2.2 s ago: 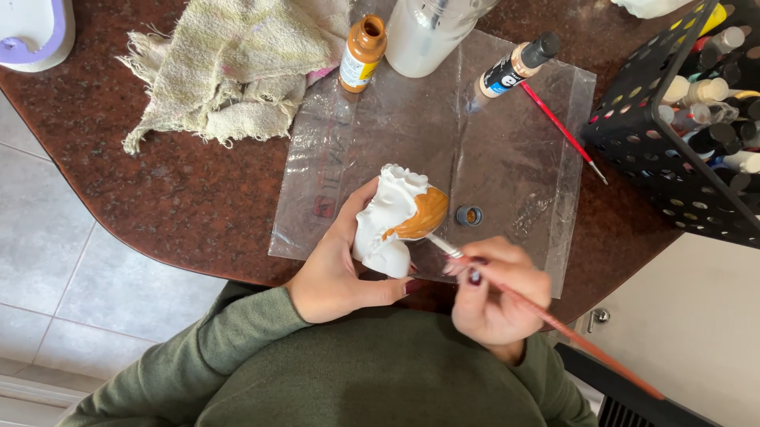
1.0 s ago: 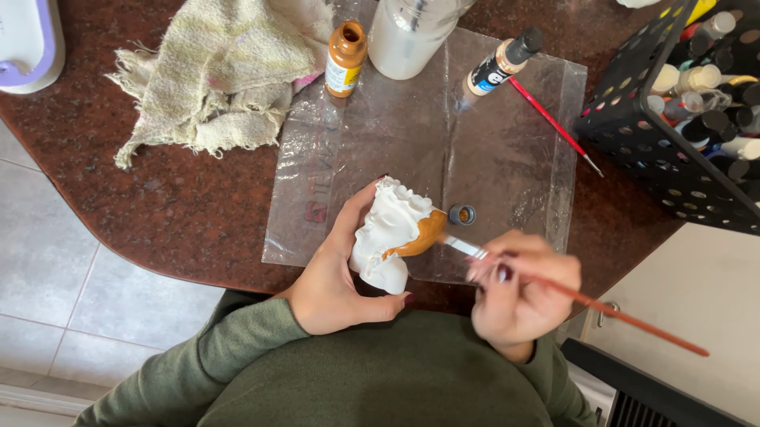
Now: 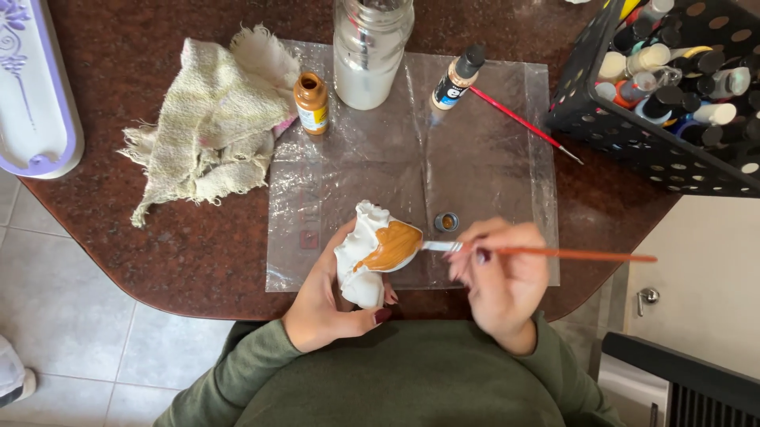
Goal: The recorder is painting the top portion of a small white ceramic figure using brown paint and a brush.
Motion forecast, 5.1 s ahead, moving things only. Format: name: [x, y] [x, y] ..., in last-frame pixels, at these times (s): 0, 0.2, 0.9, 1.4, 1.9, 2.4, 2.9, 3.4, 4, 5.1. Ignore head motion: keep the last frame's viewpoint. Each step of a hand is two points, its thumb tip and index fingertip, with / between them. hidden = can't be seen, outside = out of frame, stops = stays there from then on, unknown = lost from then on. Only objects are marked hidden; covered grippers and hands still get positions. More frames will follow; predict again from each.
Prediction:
small white ceramic figure: [374, 251] [371, 253] [371, 248] [378, 256] [374, 258] [365, 255] stops
long orange-handled paintbrush: [537, 251] [535, 247] [581, 258] [535, 235] [564, 254] [537, 265] [523, 274] [511, 272] [504, 282] [526, 279]
left hand: [375, 316]/[367, 217] [375, 312]/[370, 221] [374, 310]/[370, 224] [372, 323]/[373, 229] [362, 324]/[372, 224] [349, 316]/[369, 225] [347, 313]/[370, 226] [371, 328]/[356, 209] [379, 324]/[354, 201] [362, 329]/[358, 209]
right hand: [481, 250]/[483, 241] [477, 251]/[479, 241] [510, 240]/[519, 234] [479, 225]/[481, 224] [513, 248]/[523, 238] [477, 263]/[489, 253] [473, 268]/[484, 258] [479, 257]/[470, 242] [479, 268]/[459, 250] [494, 270]/[482, 257]

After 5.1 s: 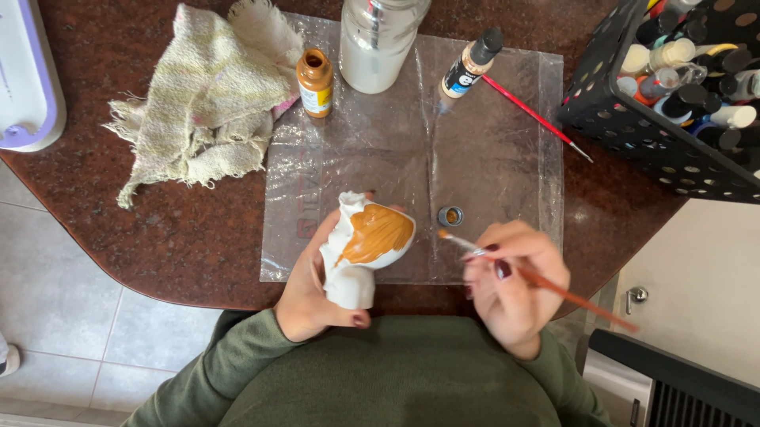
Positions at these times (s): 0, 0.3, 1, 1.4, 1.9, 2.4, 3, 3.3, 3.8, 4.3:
small white ceramic figure: [365, 247] [360, 249] [364, 253] [363, 255] [364, 274] [357, 264] stops
long orange-handled paintbrush: [537, 280] [545, 236] [540, 252] [537, 252] [570, 283] [542, 268] [540, 275] [539, 283] [534, 277] [538, 286]
left hand: [364, 323]/[364, 198] [307, 309]/[361, 230] [320, 316]/[362, 239] [318, 322]/[369, 230] [294, 315]/[381, 237] [279, 274]/[390, 236] [278, 277]/[388, 236] stops
right hand: [504, 269]/[492, 255] [518, 247]/[507, 242] [495, 257]/[488, 249] [498, 255]/[492, 246] [526, 278]/[517, 269] [483, 263]/[487, 252] [482, 271]/[485, 260] [484, 281]/[486, 270] [482, 271]/[483, 260] [487, 282]/[488, 271]

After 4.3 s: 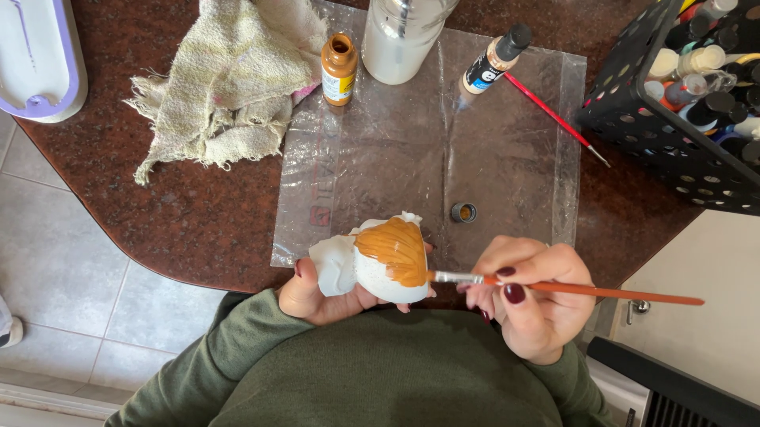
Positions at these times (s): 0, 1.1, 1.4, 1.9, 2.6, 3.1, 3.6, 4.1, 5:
long orange-handled paintbrush: [564, 288] [555, 296] [556, 303] [551, 306] [542, 244] [541, 248] [544, 256] [548, 268] [547, 286]
right hand: [511, 282]/[512, 271] [503, 291]/[505, 281] [503, 298]/[506, 290] [497, 301]/[499, 291] [507, 237]/[504, 232] [502, 239]/[495, 236] [505, 248]/[498, 244] [505, 265]/[502, 258] [501, 284]/[502, 278]

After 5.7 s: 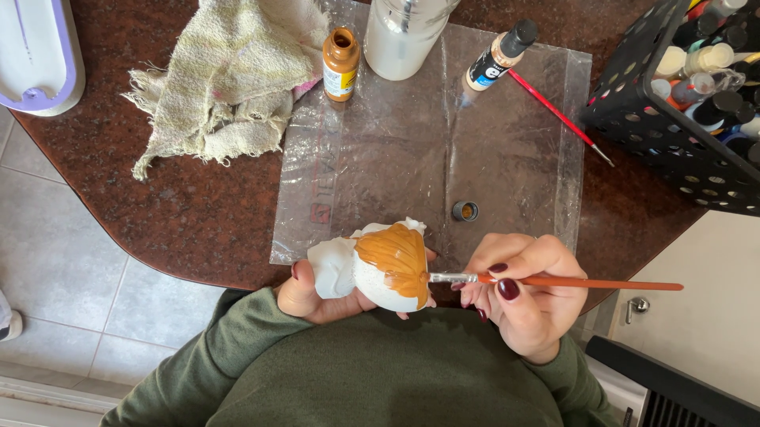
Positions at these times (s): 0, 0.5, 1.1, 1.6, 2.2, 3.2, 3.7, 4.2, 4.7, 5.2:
small white ceramic figure: [373, 266] [372, 265] [365, 254] [381, 232] [393, 229] [389, 228] [384, 226] [383, 241] stops
long orange-handled paintbrush: [551, 281] [553, 294] [621, 289] [564, 245] [584, 273] [557, 269] [560, 247] [531, 282] [528, 287] [532, 283]
left hand: [292, 268]/[413, 232] [293, 267]/[412, 229] [292, 298]/[393, 215] [346, 283]/[372, 219] [394, 292]/[387, 202] [383, 288]/[383, 201] [381, 287]/[378, 196] [408, 315]/[370, 175] [413, 316]/[373, 177] [414, 317]/[374, 178]
right hand: [508, 277]/[508, 269] [504, 291]/[505, 285] [563, 280]/[569, 269] [510, 224]/[510, 222] [538, 256]/[537, 249] [514, 257]/[512, 246] [522, 241]/[517, 233] [518, 267]/[506, 249] [516, 280]/[501, 260] [520, 273]/[503, 255]

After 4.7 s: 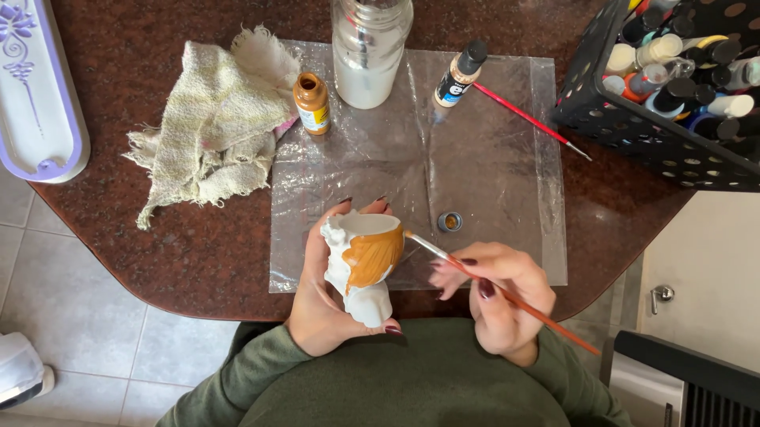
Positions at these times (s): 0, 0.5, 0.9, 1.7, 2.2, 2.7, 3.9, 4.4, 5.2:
long orange-handled paintbrush: [501, 293] [506, 288] [514, 298] [514, 308] [507, 326] [484, 336] [500, 296] [502, 294] [476, 335]
left hand: [395, 332]/[347, 204] [396, 333]/[349, 205] [397, 332]/[349, 205] [399, 328]/[348, 206] [397, 327]/[344, 205] [392, 330]/[347, 207] [380, 340]/[359, 211] [380, 341]/[360, 212] [371, 334]/[354, 212]
right hand: [489, 287]/[474, 269] [494, 280]/[477, 264] [498, 287]/[480, 269] [490, 293]/[476, 278] [480, 305]/[473, 293] [463, 314]/[460, 300] [491, 290]/[476, 274] [494, 283]/[477, 271] [459, 316]/[453, 302]

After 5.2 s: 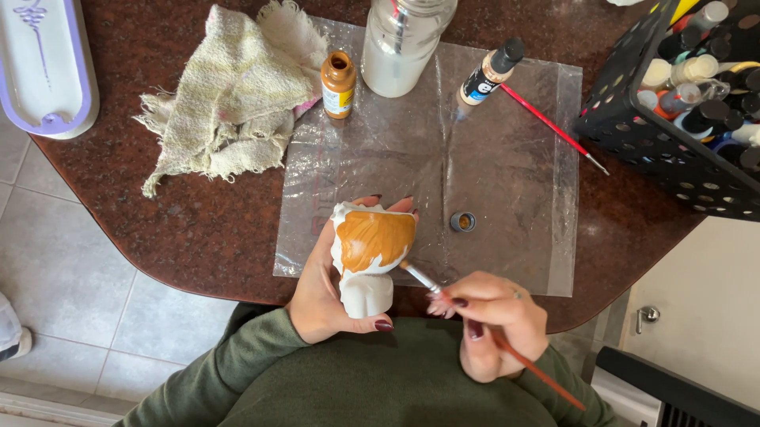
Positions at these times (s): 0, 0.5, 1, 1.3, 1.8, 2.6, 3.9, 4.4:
small white ceramic figure: [372, 254] [370, 254] [371, 253] [379, 257] [382, 259] stops
long orange-handled paintbrush: [493, 336] [492, 334] [519, 316] [567, 289] [556, 287] [535, 325] [539, 310] [543, 311]
left hand: [387, 327]/[374, 199] [386, 326]/[372, 199] [391, 327]/[373, 199] [400, 324]/[379, 202] [400, 329]/[382, 204] stops
right hand: [476, 315]/[471, 300] [473, 319]/[470, 303] [496, 309]/[495, 288] [509, 282]/[506, 266] [489, 285]/[491, 270] [468, 306]/[476, 290] [485, 292]/[491, 278] [490, 293]/[491, 277]

